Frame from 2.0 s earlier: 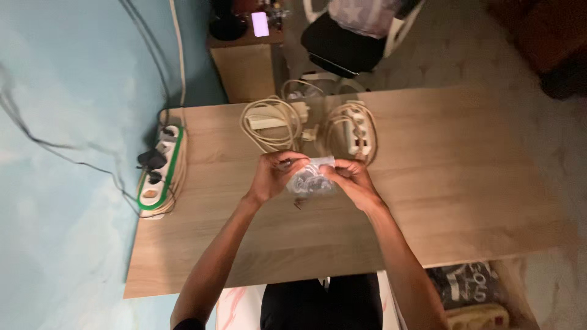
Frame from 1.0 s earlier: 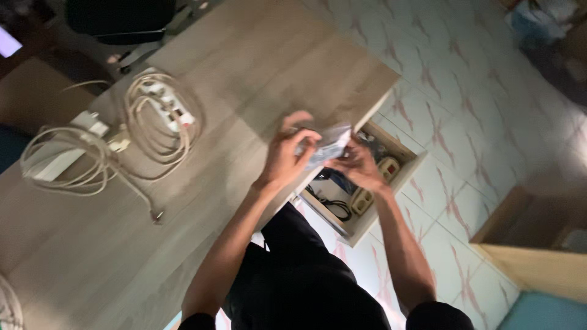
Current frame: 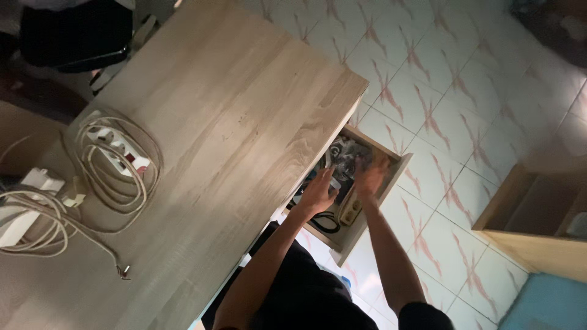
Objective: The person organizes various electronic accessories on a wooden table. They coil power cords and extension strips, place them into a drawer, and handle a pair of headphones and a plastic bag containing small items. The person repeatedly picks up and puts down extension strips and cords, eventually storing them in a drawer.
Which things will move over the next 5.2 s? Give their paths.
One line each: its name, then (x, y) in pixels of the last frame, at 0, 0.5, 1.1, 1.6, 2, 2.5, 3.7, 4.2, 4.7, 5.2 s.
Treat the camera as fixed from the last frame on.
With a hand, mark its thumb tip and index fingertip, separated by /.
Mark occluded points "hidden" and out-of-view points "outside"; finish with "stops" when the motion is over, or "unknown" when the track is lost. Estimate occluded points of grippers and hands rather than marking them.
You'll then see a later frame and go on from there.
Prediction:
clear plastic bag of small items: (349, 159) (334, 145) (315, 198) stops
white three-socket power strip with red switch and cord: (119, 152) (119, 152) (95, 157) (105, 132) (155, 165) (172, 207) (99, 232) (117, 218) (147, 217) (125, 292)
left hand: (338, 191)/(331, 165) (331, 196)/(335, 179) (142, 192)/(121, 177) (139, 221)/(124, 201) (168, 200)/(111, 176) (160, 227)/(136, 205) (51, 294)/(29, 279) outside outside outside
right hand: (358, 160)/(381, 150) (346, 141)/(355, 132) (212, 158)/(195, 149) (143, 154)/(158, 132) (192, 186)/(191, 147) (203, 211)/(175, 173) (137, 224)/(103, 215) (146, 222)/(107, 212) (151, 203)/(152, 154) (118, 262)/(86, 223)

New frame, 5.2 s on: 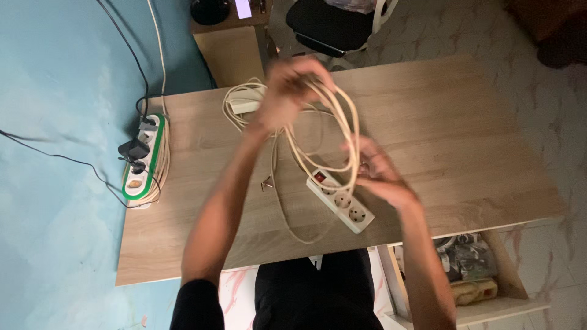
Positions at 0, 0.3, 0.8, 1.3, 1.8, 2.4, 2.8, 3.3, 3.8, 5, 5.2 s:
white three-socket power strip with red switch and cord: (340, 200) (340, 202) (340, 202) (342, 200) (350, 201) (345, 200) (343, 195) (342, 194) (338, 187) (340, 187) (336, 193)
left hand: (327, 83)/(331, 86) (350, 123)/(362, 111) (279, 160)/(273, 150) (304, 150)/(298, 143) (301, 148)/(308, 145) (327, 161)/(314, 131) (305, 149)/(299, 137) (303, 145)/(302, 145) (315, 136)/(318, 126) (320, 150)/(307, 133) (353, 185)/(351, 163)
right hand: (341, 180)/(341, 145) (347, 158)/(340, 153) (503, 127)/(487, 131) (477, 154)/(494, 157) (373, 148)/(377, 141) (380, 156)/(380, 153) (404, 139)/(399, 138) (410, 142)/(407, 149) (359, 170)/(353, 157) (516, 81)/(518, 70) (523, 83)/(523, 72)

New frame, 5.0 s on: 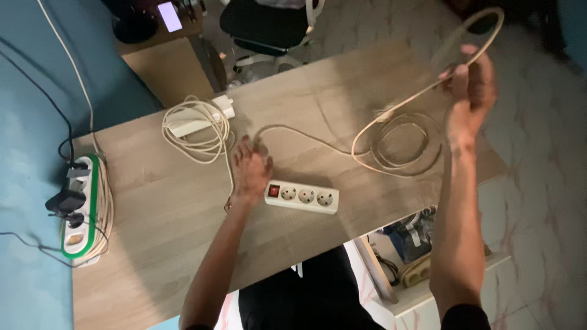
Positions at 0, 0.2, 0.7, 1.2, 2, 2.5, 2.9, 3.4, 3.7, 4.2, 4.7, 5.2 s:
white three-socket power strip with red switch and cord: (302, 196) (301, 199) (299, 198) (293, 201) (292, 198) (292, 193) (282, 193) (276, 182) (269, 165) (274, 176) (230, 166) (233, 185)
left hand: (278, 155)/(262, 139) (316, 190)/(312, 165) (321, 160)/(321, 151) (291, 137)/(288, 131) (260, 198)/(251, 202) (286, 219)/(256, 193) (283, 215)/(266, 189) (270, 202)/(255, 176) (275, 184)/(245, 163) (275, 167)/(272, 154) (208, 159)/(227, 144) (262, 202)/(251, 156)
right hand: (458, 68)/(459, 56) (465, 67)/(463, 56) (446, 126)/(460, 108) (349, 152)/(342, 132) (296, 214)/(277, 195) (292, 211)/(276, 191) (279, 212)/(262, 177) (300, 192)/(298, 153) (295, 163)/(299, 127) (280, 166)/(284, 138) (266, 180)/(267, 157) (268, 187)/(260, 164)

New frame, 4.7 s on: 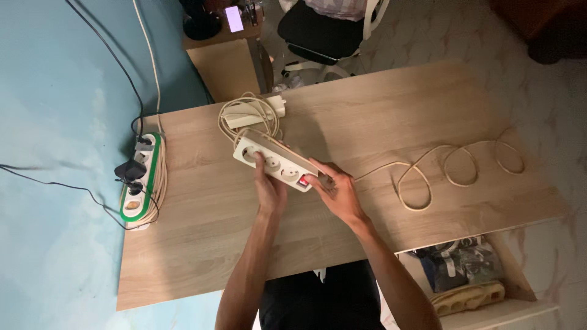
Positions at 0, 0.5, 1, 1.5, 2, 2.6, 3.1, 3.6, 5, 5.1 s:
white three-socket power strip with red switch and cord: (275, 164) (276, 181) (278, 179) (262, 162) (267, 165) (299, 174) (302, 176) (280, 157) (306, 166) (300, 180)
left hand: (256, 156)/(274, 145) (300, 200)/(295, 156) (295, 182)/(290, 162) (245, 148)/(253, 135) (238, 154)/(254, 138) (297, 193)/(293, 154) (313, 174)/(302, 145) (285, 146)/(274, 132) (258, 159)/(288, 153) (298, 188)/(297, 153)
right hand: (306, 180)/(309, 159) (307, 187)/(303, 164) (325, 170)/(318, 153) (310, 182)/(307, 165) (294, 185)/(295, 171) (326, 170)/(323, 157) (328, 168)/(326, 156) (321, 198)/(315, 175) (347, 158)/(341, 146) (337, 162)/(332, 149)

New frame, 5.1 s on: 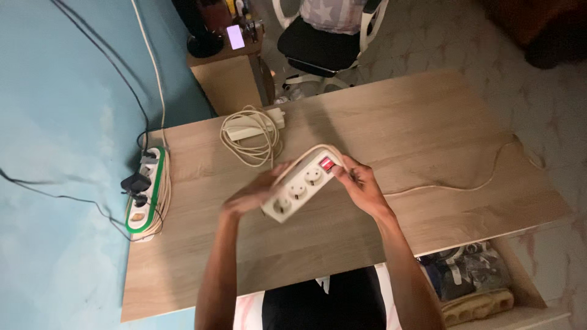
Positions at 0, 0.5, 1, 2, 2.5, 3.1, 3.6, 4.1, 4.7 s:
white three-socket power strip with red switch and cord: (300, 185) (298, 177) (302, 182) (295, 190) (302, 193) (289, 174) (283, 180) (298, 176) (275, 182)
left hand: (298, 193)/(296, 159) (299, 161)/(291, 142) (276, 164)/(300, 163) (293, 170)/(271, 140) (317, 192)/(313, 177) (282, 160)/(286, 156) (262, 170)/(278, 163) (286, 166)/(241, 147) (274, 163)/(270, 153)
right hand: (335, 166)/(331, 154) (324, 174)/(325, 158) (321, 175)/(320, 169) (324, 185)/(321, 167) (326, 176)/(326, 154) (323, 186)/(315, 166) (305, 194)/(321, 170) (324, 182)/(326, 164) (331, 180)/(324, 172)

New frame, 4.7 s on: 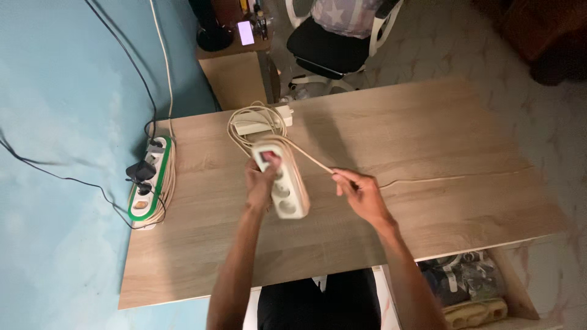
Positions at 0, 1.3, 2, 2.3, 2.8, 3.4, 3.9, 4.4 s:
white three-socket power strip with red switch and cord: (280, 181) (296, 191) (253, 152) (258, 155) (306, 162) (304, 183) (255, 161) (296, 163)
left hand: (281, 161)/(276, 151) (316, 200)/(312, 173) (232, 139)/(243, 130) (231, 147)/(242, 133) (291, 173)/(295, 161) (313, 172)/(310, 157) (237, 147)/(246, 139) (272, 182)/(276, 164)
right hand: (335, 181)/(329, 173) (316, 184)/(323, 155) (322, 195)/(317, 185) (319, 193)/(316, 181) (339, 163)/(348, 151) (325, 162)/(326, 145) (317, 192)/(314, 179) (330, 165)/(338, 156)

